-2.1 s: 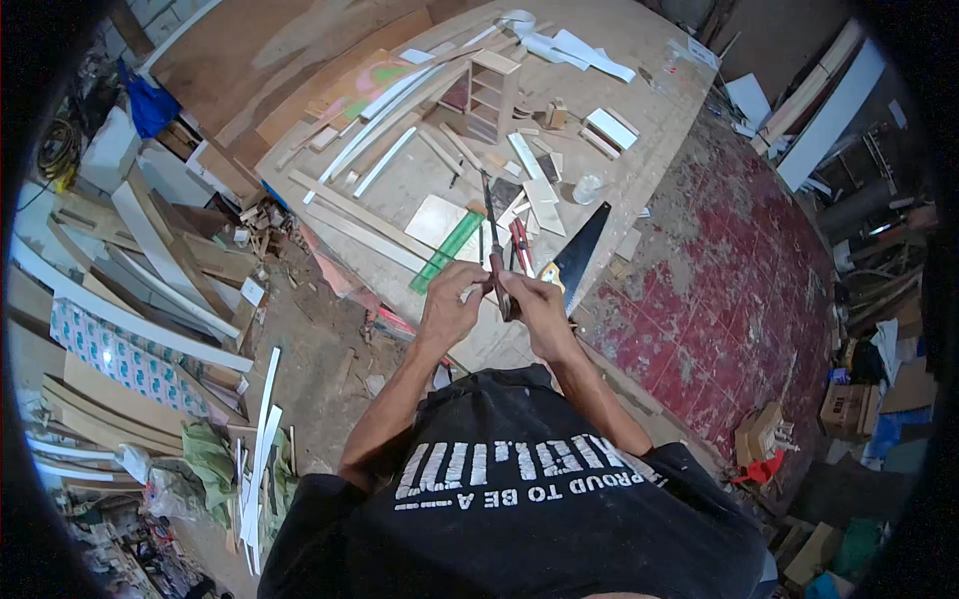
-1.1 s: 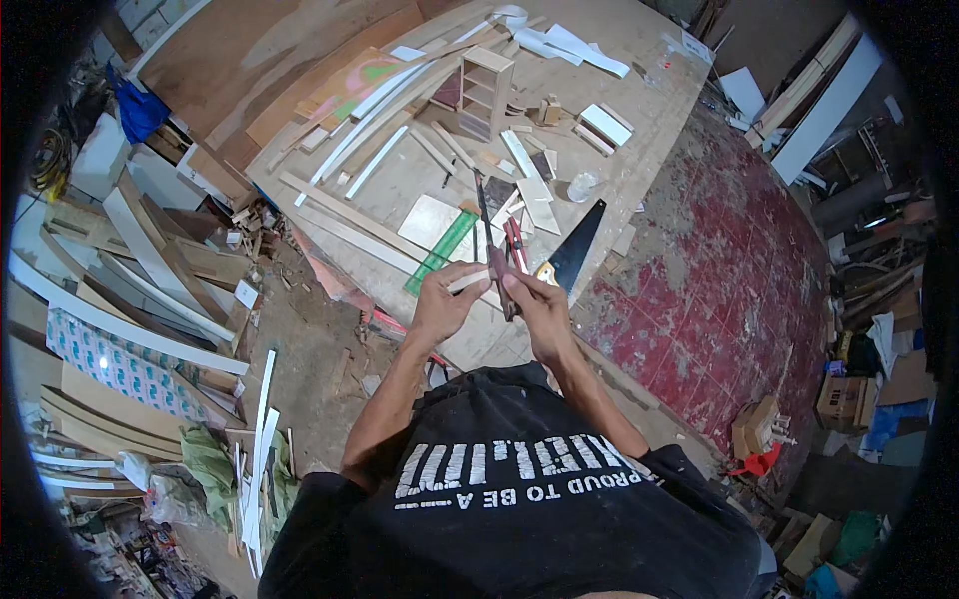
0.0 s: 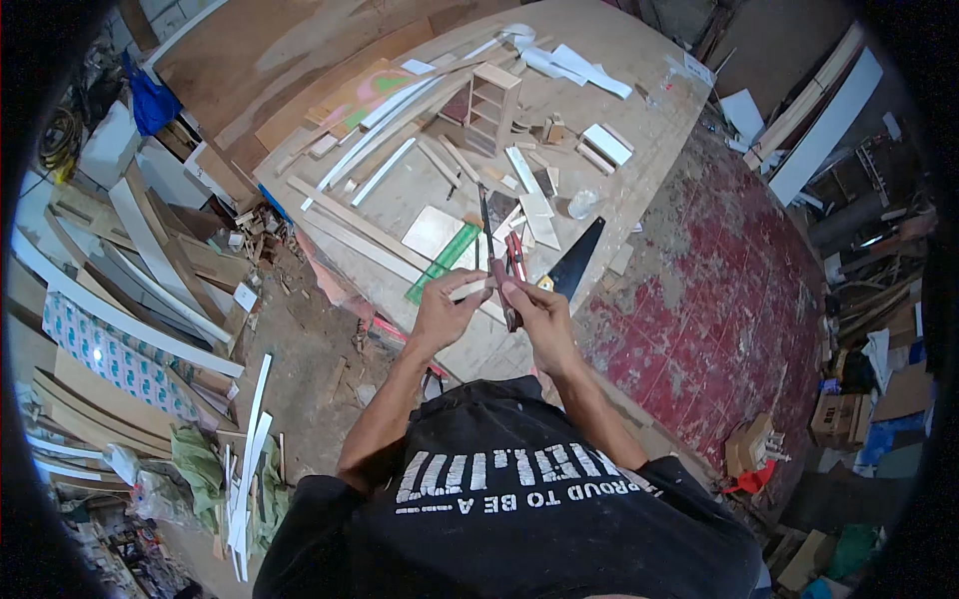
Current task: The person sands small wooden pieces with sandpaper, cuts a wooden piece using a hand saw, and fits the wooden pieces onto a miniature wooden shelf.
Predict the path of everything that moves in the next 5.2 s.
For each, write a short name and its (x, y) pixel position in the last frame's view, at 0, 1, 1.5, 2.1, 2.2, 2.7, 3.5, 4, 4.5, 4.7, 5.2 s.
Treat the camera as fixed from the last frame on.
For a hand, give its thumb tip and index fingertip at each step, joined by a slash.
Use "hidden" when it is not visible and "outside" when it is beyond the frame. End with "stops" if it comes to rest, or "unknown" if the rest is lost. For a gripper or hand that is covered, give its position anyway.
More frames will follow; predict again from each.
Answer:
maroon sandpaper block: (505, 295) (504, 275) (493, 267) (529, 254) (502, 276) (496, 266) (510, 243) (510, 251) (499, 292) (501, 246) (503, 249)
small pale wooden piece: (469, 289) (479, 287) (469, 281) (481, 280) (474, 278) (472, 286) (487, 274) (476, 270) (477, 263) (491, 259) (487, 248)
left hand: (485, 288)/(485, 271) (494, 293)/(495, 279) (484, 282)/(479, 256) (483, 288)/(486, 270) (479, 283)/(482, 267) (483, 287)/(486, 276) (495, 283)/(493, 264) (487, 275)/(476, 256) (484, 272)/(475, 240) (498, 275)/(493, 241) (489, 264)/(481, 237)
right hand: (509, 281)/(499, 285) (506, 266)/(496, 270) (493, 283)/(499, 249) (528, 271)/(534, 246) (511, 293)/(512, 263) (502, 270)/(497, 259) (515, 237)/(507, 238) (513, 262)/(511, 243) (501, 298)/(500, 274) (507, 262)/(509, 246) (507, 262)/(505, 244)

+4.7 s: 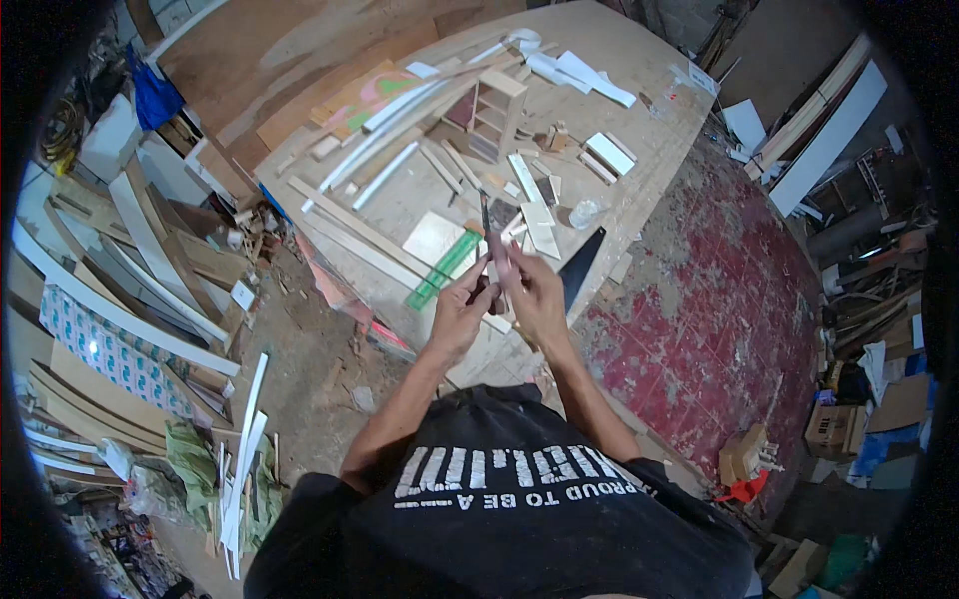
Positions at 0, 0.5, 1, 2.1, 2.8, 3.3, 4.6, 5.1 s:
maroon sandpaper block: (501, 262) (503, 265) (502, 264) (521, 229) (498, 276) (500, 260) (495, 315) (503, 294)
left hand: (497, 290)/(492, 256) (488, 279)/(480, 252) (486, 268)/(493, 255) (486, 275)/(493, 271) (486, 273)/(494, 265) (489, 266)/(494, 252) (486, 284)/(501, 276) (483, 283)/(496, 270)
right hand: (506, 278)/(508, 262) (507, 278)/(505, 260) (503, 280)/(505, 256) (526, 235)/(521, 225) (499, 293)/(508, 265) (503, 266)/(504, 243) (506, 333)/(492, 312) (511, 315)/(502, 293)

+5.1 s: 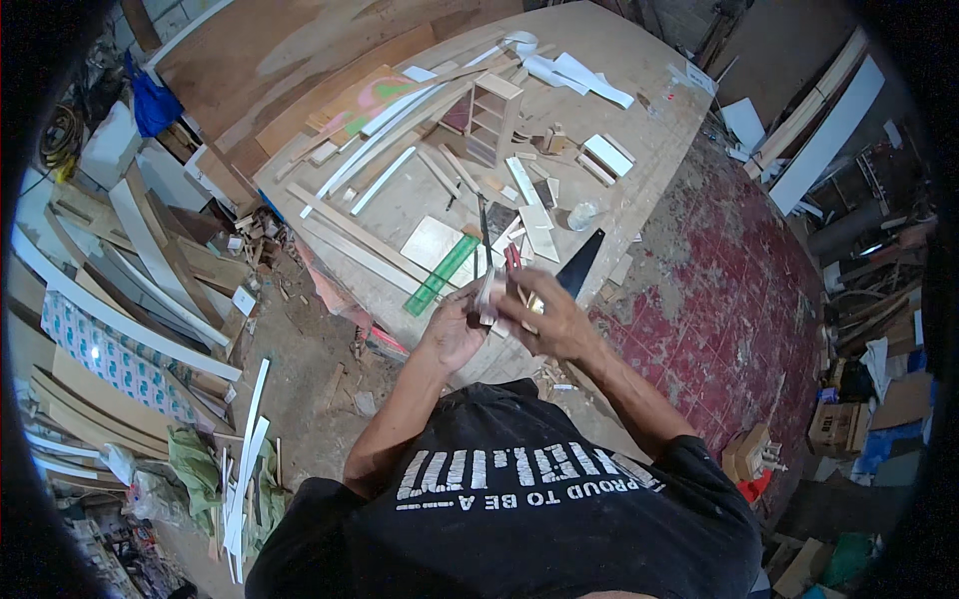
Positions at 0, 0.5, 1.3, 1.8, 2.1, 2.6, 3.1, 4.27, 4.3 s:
maroon sandpaper block: (499, 297) (503, 295) (522, 249) (522, 265) (516, 274) (508, 306) (521, 237) (497, 362) (497, 363)
small pale wooden piece: (485, 294) (493, 283) (508, 296) (501, 292) (499, 292) (498, 272) (502, 280) (443, 314) (436, 314)
left hand: (479, 286)/(493, 272) (486, 294)/(502, 283) (502, 304)/(511, 278) (495, 295)/(508, 273) (495, 294)/(505, 267) (492, 288)/(503, 278) (502, 292)/(506, 282) (444, 311)/(445, 304) (429, 310)/(429, 299)
right hand: (509, 317)/(498, 296) (506, 317)/(506, 285) (525, 288)/(524, 261) (521, 297)/(523, 268) (515, 294)/(511, 268) (508, 324)/(509, 294) (521, 263)/(531, 234) (502, 373)/(500, 351) (501, 376)/(500, 355)

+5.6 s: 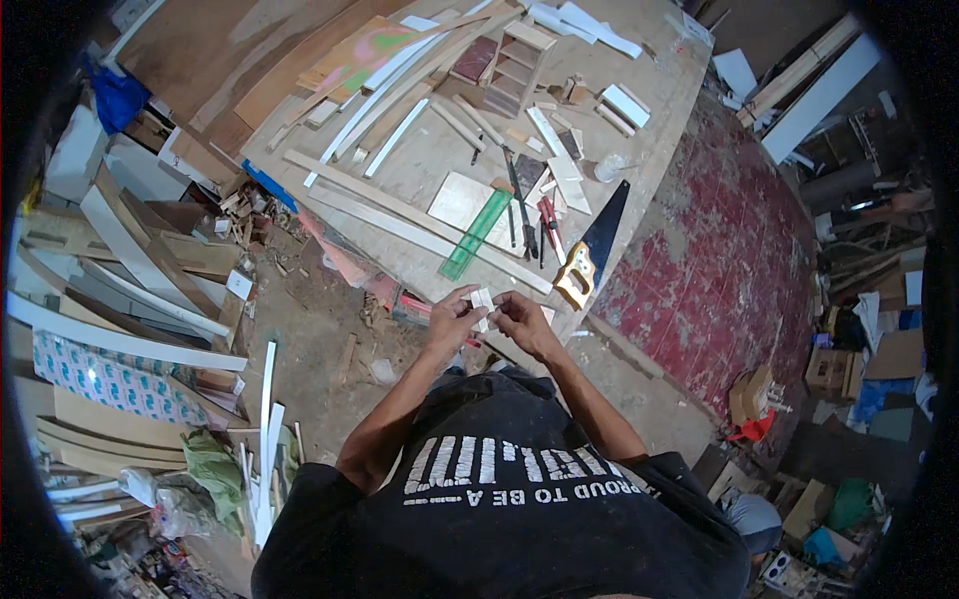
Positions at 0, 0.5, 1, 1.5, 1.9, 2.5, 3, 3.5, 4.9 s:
small pale wooden piece: (485, 299) (463, 321) (481, 291) (424, 219) (505, 144) hidden hidden hidden hidden
small pale wooden piece: (477, 302) (457, 323) (432, 275) (409, 228) (404, 223) (398, 215) (394, 209) (373, 222) (376, 206)
miniature wooden shelf: (518, 69) (518, 69) (518, 69) (518, 69) (518, 69) (520, 65) (464, 121) (423, 172) (429, 142)
left hand: (484, 310)/(479, 288) (469, 326)/(458, 309) (454, 307)/(448, 292) (413, 213)/(420, 202) (367, 200)/(374, 196) (364, 215)/(368, 216) (403, 182)/(405, 181) (390, 215)/(388, 216) (375, 189)/(379, 185)
right hand: (491, 314)/(491, 301) (474, 351)/(477, 329) (481, 306)/(490, 291) (422, 235)/(434, 218) (487, 154)/(502, 139) (554, 68)/(564, 65) (506, 91)/(503, 100) (450, 137)/(451, 154) (418, 195)/(422, 191)

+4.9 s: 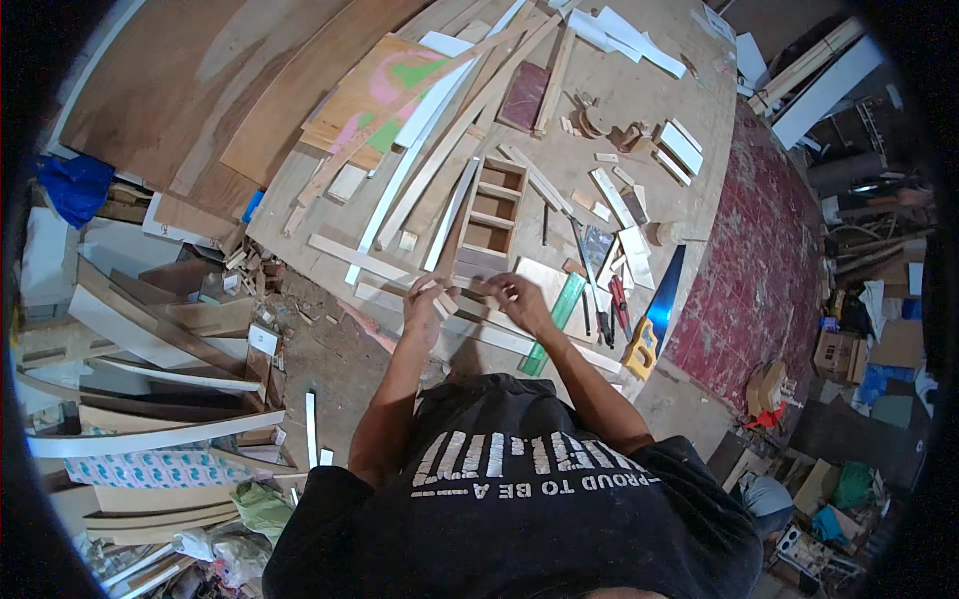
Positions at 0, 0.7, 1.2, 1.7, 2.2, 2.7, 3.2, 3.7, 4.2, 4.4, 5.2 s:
small pale wooden piece: hidden hidden hidden hidden hidden hidden hidden hidden (508, 238) (484, 242) (478, 244)
small pale wooden piece: (445, 304) (396, 312) (372, 292) (341, 267) hidden hidden hidden hidden hidden hidden hidden
long pale wooden strip: (445, 319) (448, 312) (449, 319) (466, 311) (540, 300) (554, 275) stops
left hand: (441, 284)/(442, 276) (417, 322)/(414, 304) (412, 321)/(425, 304) (360, 261)/(348, 246) (451, 258)/(445, 253) (461, 256)/(457, 245) (459, 253)/(452, 246) (463, 252)/(456, 246) (459, 256)/(452, 250) (459, 256)/(451, 250) (461, 256)/(459, 231)
right hand: (493, 291)/(494, 281) (532, 351)/(532, 341) (513, 351)/(515, 329) (536, 339)/(533, 328) (561, 321)/(559, 310) (569, 293)/(569, 279) (572, 288)/(568, 274) (557, 262)/(559, 243) (516, 238)/(509, 233) (497, 243)/(497, 240) (491, 248)/(490, 241)

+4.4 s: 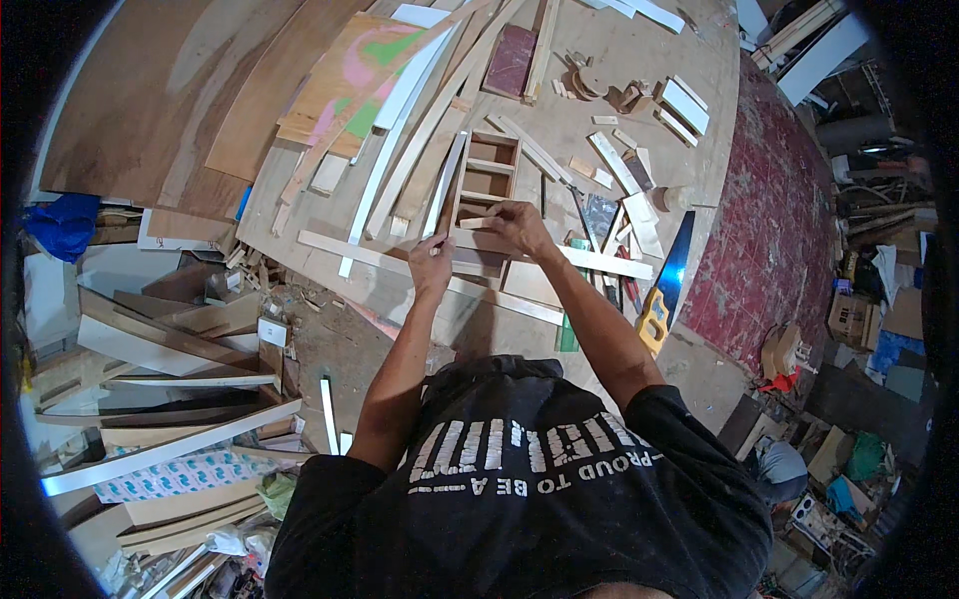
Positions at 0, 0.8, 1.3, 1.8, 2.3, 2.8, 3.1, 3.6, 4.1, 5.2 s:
small pale wooden piece: (477, 223) (470, 226) (474, 226) (474, 225) (497, 216) (496, 223) (496, 228) (495, 235) (491, 294) (474, 279)
small pale wooden piece: hidden hidden hidden hidden hidden hidden hidden (432, 293) (473, 291) (456, 277)
long pale wooden strip: (553, 253) (552, 256) (553, 254) (553, 252) (551, 254) (553, 251) (515, 245) (497, 256) stops
left hand: (451, 241)/(443, 234) (453, 240)/(449, 213) (449, 238)/(459, 213) (449, 238)/(458, 211) (452, 241)/(429, 223) (453, 234)/(439, 231) (408, 230)/(403, 226) (426, 278)/(418, 266) (481, 294)/(470, 276) (462, 278)/(454, 264)
right hand: (489, 223)/(490, 220) (484, 228)/(483, 221) (496, 226)/(490, 222) (495, 230)/(490, 222) (514, 224)/(508, 213) (581, 249)/(584, 230) (544, 239)/(546, 227) (511, 243)/(511, 236) (496, 309)/(495, 296) (478, 291)/(484, 276)

